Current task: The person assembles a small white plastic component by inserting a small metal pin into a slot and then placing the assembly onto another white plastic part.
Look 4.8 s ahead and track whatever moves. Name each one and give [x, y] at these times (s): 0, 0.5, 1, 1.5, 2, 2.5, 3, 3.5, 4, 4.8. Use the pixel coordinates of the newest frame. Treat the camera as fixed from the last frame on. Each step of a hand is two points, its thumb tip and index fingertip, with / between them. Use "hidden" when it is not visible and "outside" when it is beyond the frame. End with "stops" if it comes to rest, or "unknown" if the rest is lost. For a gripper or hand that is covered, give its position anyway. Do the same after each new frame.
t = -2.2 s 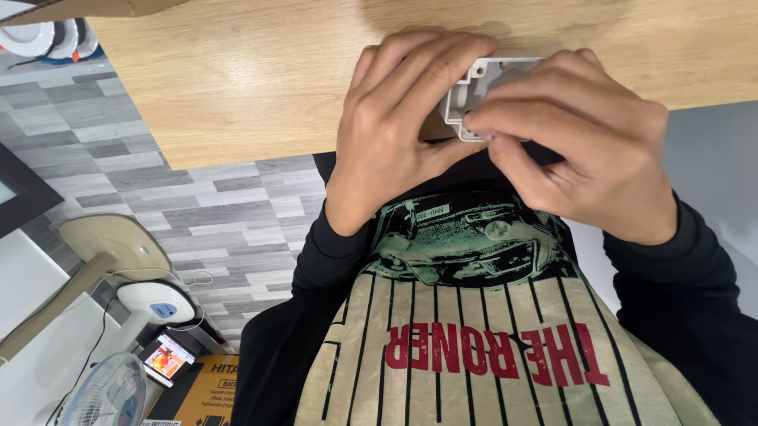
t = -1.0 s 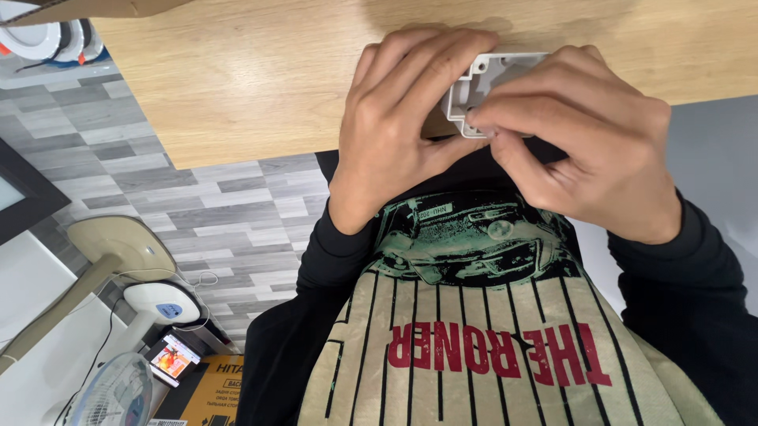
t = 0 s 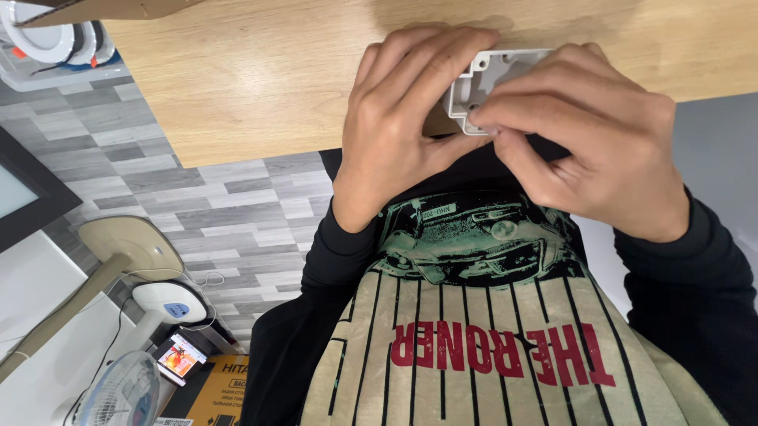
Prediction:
right hand: [482, 107]/[479, 118] [490, 104]/[481, 117] [486, 107]/[479, 117] [487, 102]/[478, 110] [482, 109]/[477, 117] [487, 111]/[480, 121] [484, 106]/[479, 120] [486, 104]/[479, 115] [481, 102]/[478, 113] [488, 119]/[494, 131]

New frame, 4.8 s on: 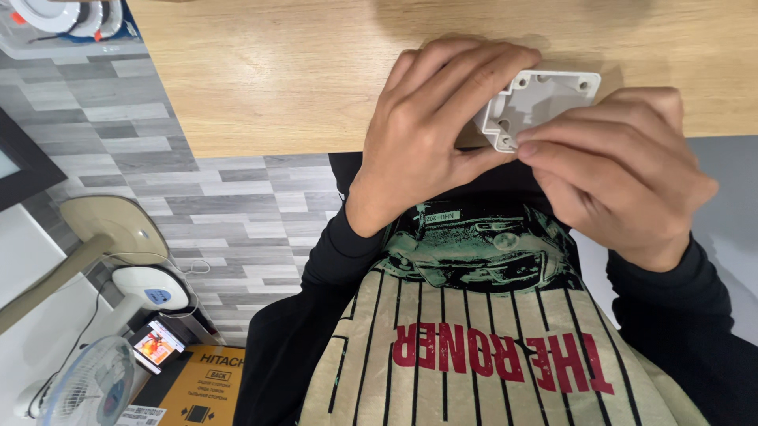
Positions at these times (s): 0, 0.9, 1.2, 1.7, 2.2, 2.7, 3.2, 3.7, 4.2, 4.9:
white plastic housing: [533, 108] [528, 108] [528, 110] [529, 111] [529, 110] [528, 112] [528, 115] [522, 124] stops
left hand: [543, 141]/[527, 56] [539, 146]/[525, 52] [542, 145]/[524, 54] [540, 147]/[527, 54] [541, 144]/[521, 55] [536, 158]/[528, 47] [553, 148]/[508, 64] [542, 171]/[537, 52] [536, 174]/[532, 57] [535, 169]/[529, 56]
right hand: [520, 133]/[526, 146] [522, 130]/[517, 141] [525, 123]/[522, 137] [520, 131]/[520, 138] [517, 130]/[515, 138] [560, 123]/[540, 130] [558, 91]/[542, 114] [566, 92]/[538, 106] [547, 94]/[532, 92] [543, 82]/[536, 90]

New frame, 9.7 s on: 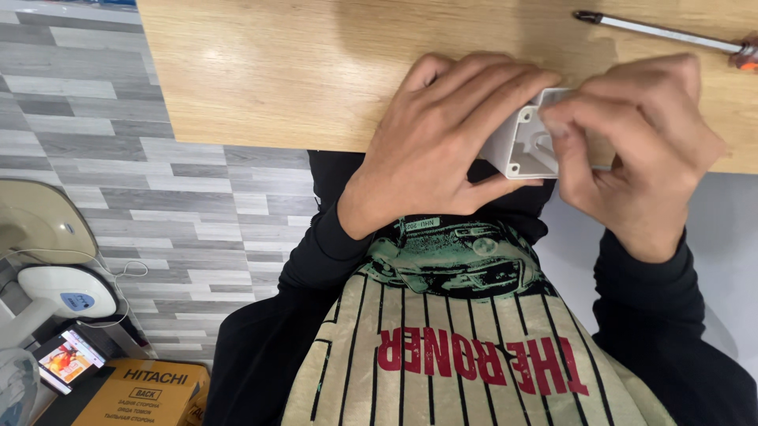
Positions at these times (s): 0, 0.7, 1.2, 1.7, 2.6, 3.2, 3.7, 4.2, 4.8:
white plastic housing: [528, 135] [532, 135] [529, 136] [528, 135] [539, 135] [550, 139] [555, 141] [521, 122] [511, 130]
small metal pin: hidden hidden hidden hidden [579, 132] [618, 129] [617, 132] [636, 132] [606, 136]
left hand: [548, 180]/[549, 76] [551, 176]/[554, 76] [550, 172]/[553, 76] [549, 174]/[550, 79] [554, 181]/[554, 74] [556, 187]/[552, 80] [563, 210]/[568, 75] [514, 166]/[508, 85] [531, 157]/[533, 64]
right hand: [570, 99]/[554, 112] [564, 99]/[560, 104] [554, 98]/[542, 110] [558, 98]/[541, 113] [590, 124]/[593, 117] [631, 118]/[625, 120] [629, 123]/[633, 119] [642, 127]/[652, 120] [613, 126]/[620, 124]

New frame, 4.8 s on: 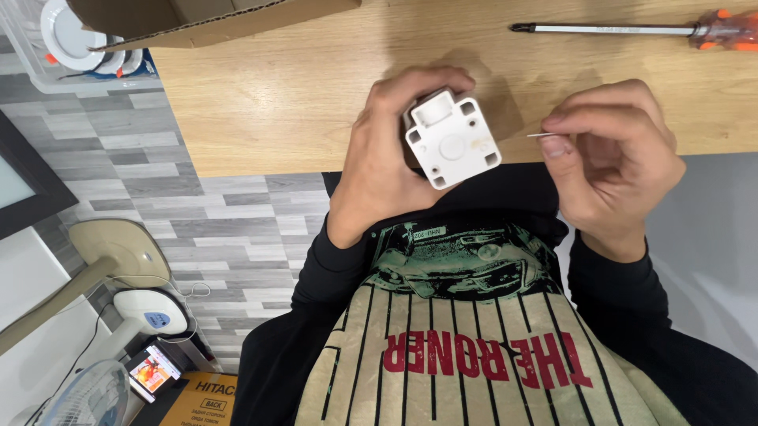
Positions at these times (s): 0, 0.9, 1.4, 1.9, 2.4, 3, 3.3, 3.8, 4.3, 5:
white plastic housing: [451, 138] [470, 135] [461, 129] [466, 134] stops
small metal pin: [541, 135] [530, 110] [506, 120] [504, 121] [502, 128] [501, 131] [500, 137] [501, 134] [503, 131] [496, 140]
left hand: [481, 160]/[451, 82] [498, 168]/[473, 83] [479, 173]/[482, 71] [502, 152]/[482, 75] stops
right hand: [545, 125]/[553, 122] [543, 100]/[544, 97] [511, 111]/[514, 103] [506, 115]/[507, 109] [502, 124]/[504, 118] [505, 128]/[505, 118] [507, 130]/[505, 120] [504, 130]/[504, 121] [504, 129]/[506, 120] [501, 136]/[501, 128]

